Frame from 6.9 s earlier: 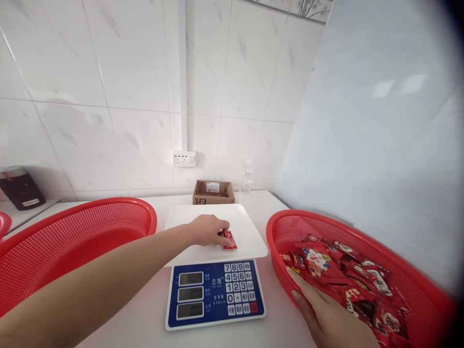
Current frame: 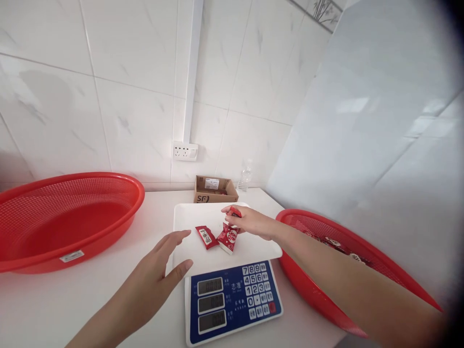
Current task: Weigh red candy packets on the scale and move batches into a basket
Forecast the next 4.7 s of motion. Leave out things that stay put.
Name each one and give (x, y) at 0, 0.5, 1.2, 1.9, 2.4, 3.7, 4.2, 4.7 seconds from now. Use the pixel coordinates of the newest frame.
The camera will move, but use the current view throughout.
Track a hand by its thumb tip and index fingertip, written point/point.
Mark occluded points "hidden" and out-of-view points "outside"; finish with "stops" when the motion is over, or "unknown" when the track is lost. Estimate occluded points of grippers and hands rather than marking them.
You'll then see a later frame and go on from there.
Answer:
red and white candy packet: (228, 237) (228, 235) hidden hidden (235, 237) (236, 229) stops
red and black candy packet: (234, 214) (244, 230) (243, 238) (241, 247) (245, 245) (252, 244) stops
orange-red candy packet: hidden hidden hidden hidden hidden hidden (344, 270) (309, 250)
right hand: (226, 217)/(221, 213) (238, 239)/(235, 225) (210, 250)/(203, 228) (232, 263)/(216, 230) (238, 257)/(222, 228) (366, 327)/(337, 284) (347, 288)/(329, 269) (298, 269)/(289, 242)

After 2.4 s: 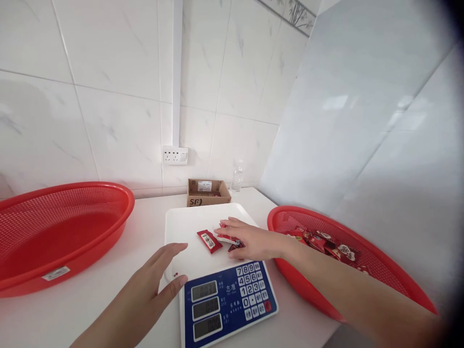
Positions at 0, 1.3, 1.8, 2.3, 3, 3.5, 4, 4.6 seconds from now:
orange-red candy packet: hidden hidden (334, 262) (295, 246) (234, 251) (213, 255) stops
dark red candy packet: hidden hidden hidden (276, 246) (195, 270) (189, 267) (215, 288) (229, 254)
right hand: (229, 259)/(214, 231) (356, 316)/(329, 277) (337, 280)/(320, 262) (285, 266)/(277, 240) (220, 269)/(221, 239) (217, 266)/(208, 245) (226, 277)/(211, 278) (226, 237)/(216, 231)

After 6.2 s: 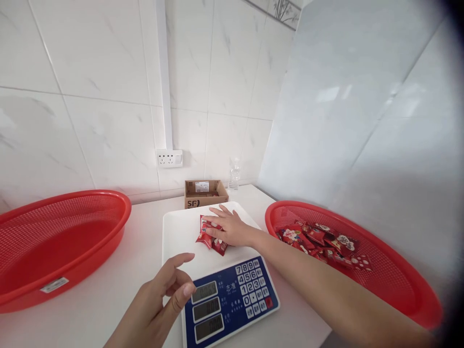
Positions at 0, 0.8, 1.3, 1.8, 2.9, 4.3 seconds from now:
dark red candy packet: (219, 245) (217, 252) (207, 250) (213, 248) (213, 246) (211, 243)
right hand: (205, 231)/(202, 218) (202, 244)/(200, 226) (199, 232)/(203, 227) (214, 223)/(211, 219) (219, 260)/(207, 225) (216, 251)/(198, 232)

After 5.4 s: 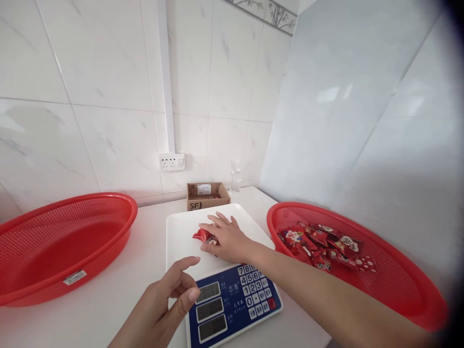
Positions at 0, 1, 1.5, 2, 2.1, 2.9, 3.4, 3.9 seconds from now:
red and black candy packet: hidden (241, 240) hidden hidden hidden (245, 250) (244, 245) (245, 246)
dark red candy packet: (212, 242) (220, 241) (220, 245) stops
right hand: (200, 249)/(199, 227) (235, 245)/(234, 241) (218, 238)/(221, 218) (201, 241)/(204, 233) (202, 239)/(208, 234) (219, 232)/(219, 215) (237, 252)/(223, 220) (206, 235)/(209, 223)

